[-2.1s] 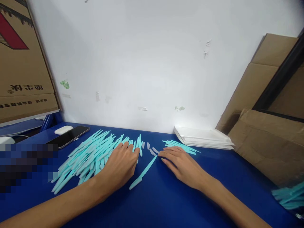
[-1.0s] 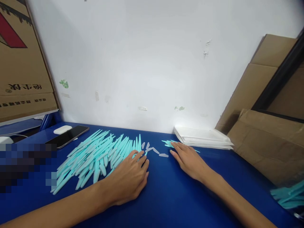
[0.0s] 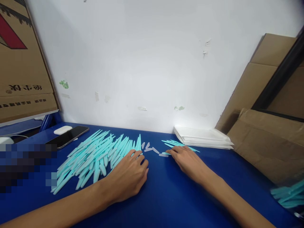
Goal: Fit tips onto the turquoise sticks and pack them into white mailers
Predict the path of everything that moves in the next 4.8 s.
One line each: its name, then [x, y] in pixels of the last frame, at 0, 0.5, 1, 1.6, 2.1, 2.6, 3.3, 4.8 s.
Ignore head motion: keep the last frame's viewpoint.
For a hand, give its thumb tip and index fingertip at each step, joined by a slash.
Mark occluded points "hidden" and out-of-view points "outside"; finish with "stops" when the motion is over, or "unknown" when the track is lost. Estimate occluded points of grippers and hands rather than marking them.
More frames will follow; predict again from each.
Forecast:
turquoise stick: [176, 156] [165, 169] [173, 161] [170, 159] [168, 161] [170, 157] [166, 159] [135, 142]
clear plastic tip: [163, 155] [157, 172] [159, 176] [151, 160] [153, 160] [150, 154] [152, 156] hidden
left hand: [149, 170]/[148, 167] [152, 175]/[155, 167] [153, 177]/[158, 176] [144, 162]/[151, 162] [146, 163]/[151, 162] [142, 157]/[149, 157] [141, 158]/[149, 158] [130, 147]/[133, 148]
right hand: [175, 155]/[167, 153] [162, 169]/[156, 168] [171, 160]/[167, 160] [167, 159]/[162, 158] [165, 162]/[160, 159] [168, 156]/[163, 153] [165, 161]/[160, 157] [174, 148]/[169, 140]

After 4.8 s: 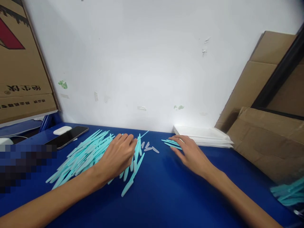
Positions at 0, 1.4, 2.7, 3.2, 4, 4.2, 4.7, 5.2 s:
turquoise stick: hidden [170, 158] [172, 155] [170, 156] [167, 164] [165, 165] [165, 166] [163, 167]
clear plastic tip: [155, 150] [155, 150] [150, 166] [146, 156] [145, 157] [148, 160] stops
left hand: [130, 146]/[133, 148] [140, 161]/[136, 168] [136, 172]/[155, 171] [142, 163]/[154, 157] [151, 155]/[144, 159] stops
right hand: [173, 148]/[169, 139] [162, 158]/[157, 149] [165, 155]/[161, 151] [165, 154]/[161, 157] [159, 165]/[157, 164] [157, 166]/[155, 164] [157, 167]/[154, 167] [155, 170]/[155, 171]

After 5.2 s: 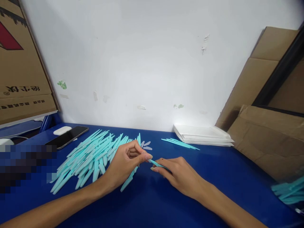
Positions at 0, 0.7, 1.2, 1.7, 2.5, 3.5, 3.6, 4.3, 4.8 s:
turquoise stick: [162, 167] [157, 170] [155, 170] [140, 142] hidden hidden hidden hidden hidden
turquoise stick: hidden hidden hidden hidden [171, 150] [166, 152] [164, 156] [166, 168] [171, 163]
clear plastic tip: [147, 148] [147, 148] [147, 148] [147, 148] [147, 148] [147, 148] [147, 148] [154, 168] [158, 182]
left hand: [152, 154]/[145, 158] [153, 172]/[146, 173] [153, 171]/[150, 173] [135, 147]/[137, 146] [128, 156]/[126, 162] [133, 155]/[129, 162] [134, 155]/[129, 161] [135, 154]/[132, 161] [145, 164]/[147, 164]
right hand: [155, 170]/[154, 170] [154, 175]/[146, 152] [154, 177]/[147, 152] [172, 146]/[170, 137] [167, 154]/[164, 147] [171, 153]/[159, 147] [166, 156]/[156, 149] [163, 165]/[151, 156] [164, 155]/[161, 156]

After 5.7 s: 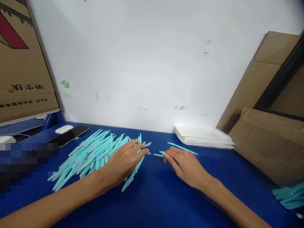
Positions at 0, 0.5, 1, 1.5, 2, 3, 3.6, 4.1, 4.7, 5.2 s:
turquoise stick: [168, 158] [165, 162] [161, 165] [160, 164] [127, 143] hidden hidden hidden hidden hidden
turquoise stick: [183, 148] [183, 148] [183, 148] [183, 148] [183, 148] [177, 151] [177, 151] [174, 151] [168, 154] [167, 156]
clear plastic tip: [143, 144] [143, 144] [143, 144] [143, 144] [143, 144] [144, 146] [158, 169] [153, 168] [147, 152] [149, 155]
left hand: [133, 155]/[147, 153] [143, 160]/[154, 158] [147, 163]/[157, 164] [138, 166]/[158, 163] [128, 152]/[127, 158] [148, 162]/[153, 147] [147, 174]/[164, 178] [151, 173]/[155, 173] [146, 155]/[149, 152] [148, 155]/[153, 152]
right hand: [166, 154]/[166, 164] [162, 160]/[159, 164] [160, 167]/[153, 158] [160, 167]/[154, 158] [176, 150]/[171, 144] [179, 152]/[166, 147] [182, 153]/[166, 148] [178, 153]/[163, 148] [166, 156]/[159, 151] [165, 159]/[158, 154]

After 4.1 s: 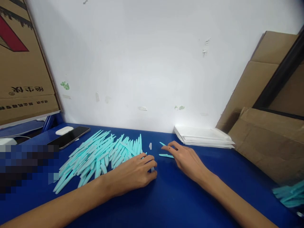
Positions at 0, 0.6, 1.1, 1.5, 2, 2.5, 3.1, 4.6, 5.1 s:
turquoise stick: [173, 151] [167, 154] [167, 156] [166, 156] [162, 161] [135, 146] [132, 146] [142, 153] [141, 149]
clear plastic tip: [153, 168] [147, 152] [149, 155] [152, 155] hidden hidden hidden hidden hidden
left hand: [151, 173]/[155, 174] [147, 155]/[149, 153] [148, 156]/[153, 152] [150, 158]/[155, 154] [152, 162]/[158, 163] [136, 149]/[135, 153] [136, 152]/[133, 158] [144, 158]/[151, 160] [129, 138]/[130, 134]
right hand: [178, 153]/[163, 148] [166, 156]/[159, 151] [165, 159]/[158, 154] [166, 158]/[159, 154] [163, 165]/[155, 156] [161, 155]/[157, 140] [155, 166]/[148, 154] [164, 160]/[158, 158] [164, 160]/[157, 156]

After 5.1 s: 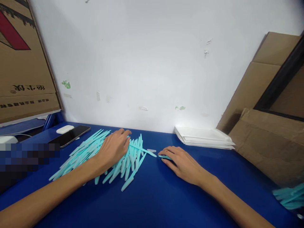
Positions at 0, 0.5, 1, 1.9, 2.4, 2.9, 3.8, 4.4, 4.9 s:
turquoise stick: [173, 160] [174, 160] [174, 160] [165, 155] [157, 162] [143, 157] [145, 157] [144, 161] [144, 161]
clear plastic tip: [152, 151] [151, 151] [153, 164] [150, 153] hidden hidden hidden [142, 172] [142, 172]
left hand: [129, 137]/[131, 134] [145, 162]/[152, 158] [148, 171]/[156, 165] [142, 155]/[149, 154] [148, 160]/[154, 159] [154, 174]/[150, 171] [148, 170]/[149, 164] [153, 205]/[145, 207] [152, 209]/[146, 211]
right hand: [164, 160]/[158, 156] [161, 161]/[154, 148] [167, 158]/[165, 154] [166, 157]/[163, 154] [164, 164]/[155, 159] [165, 155]/[160, 146] [157, 168]/[149, 161] [162, 162]/[173, 173] [162, 162]/[174, 172]

